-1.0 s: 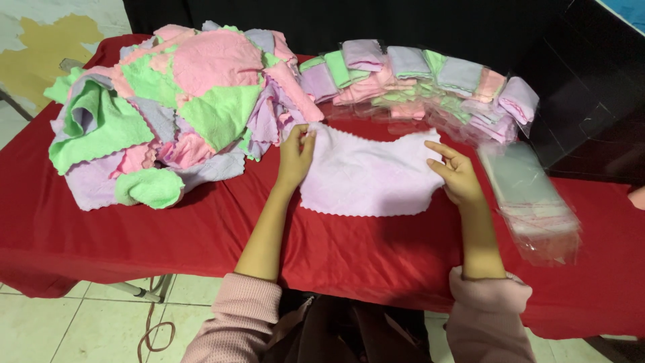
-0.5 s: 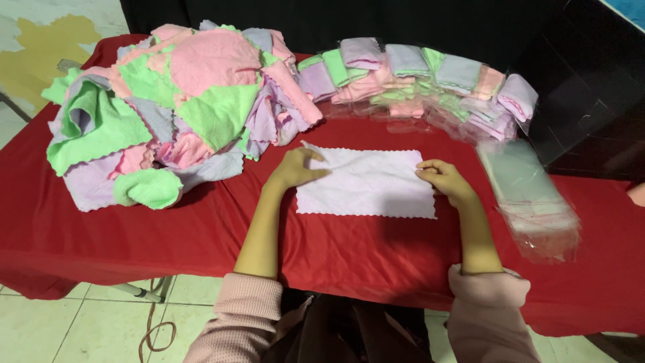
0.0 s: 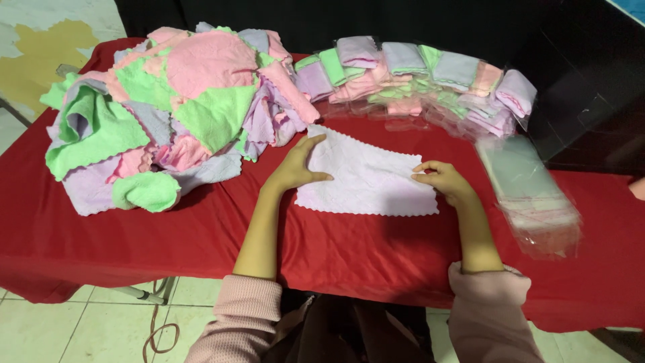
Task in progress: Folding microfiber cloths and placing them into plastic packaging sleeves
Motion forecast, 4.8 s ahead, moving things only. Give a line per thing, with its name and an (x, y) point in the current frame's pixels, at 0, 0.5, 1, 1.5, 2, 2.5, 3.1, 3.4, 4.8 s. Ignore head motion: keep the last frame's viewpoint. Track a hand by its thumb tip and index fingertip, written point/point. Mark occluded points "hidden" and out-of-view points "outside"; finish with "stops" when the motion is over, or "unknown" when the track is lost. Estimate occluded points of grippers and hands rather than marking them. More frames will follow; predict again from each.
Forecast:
lilac and pink microfiber cloth: (367, 179) (363, 181) (365, 182) (365, 184) (365, 182) (361, 182) (374, 184) (375, 183) (382, 185)
left hand: (331, 182)/(325, 137) (322, 187)/(310, 150) (323, 183)/(314, 153) (315, 201)/(311, 157) (316, 200)/(308, 154) (316, 197)/(307, 154) (347, 173)/(349, 144) (347, 194)/(352, 165) (351, 227)/(351, 166)
right hand: (417, 175)/(418, 167) (426, 175)/(432, 161) (423, 180)/(427, 167) (344, 196)/(331, 177) (404, 160)/(417, 148) (367, 182)/(363, 162) (365, 173)/(372, 152) (367, 174)/(364, 158) (404, 167)/(423, 153)

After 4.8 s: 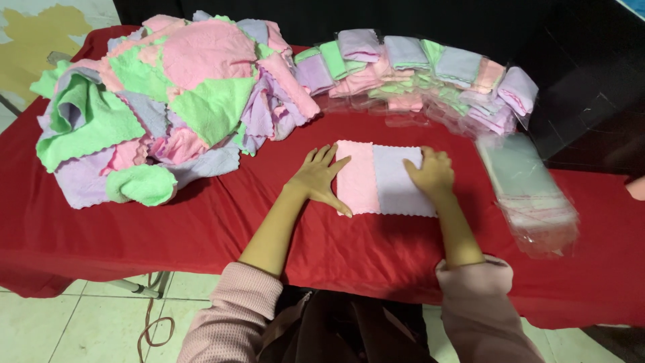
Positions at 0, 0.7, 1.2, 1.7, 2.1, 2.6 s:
lilac and pink microfiber cloth: (381, 179) (361, 177) stops
left hand: (350, 221)/(350, 160) (353, 157)/(347, 151) (347, 172)/(347, 161) (351, 185)/(346, 149) (354, 212)/(355, 162) (352, 211)/(353, 158)
right hand: (404, 161)/(423, 148) (363, 160)/(368, 135) (365, 162)/(359, 150) (364, 201)/(362, 158) (377, 213)/(367, 158) (369, 205)/(373, 150)

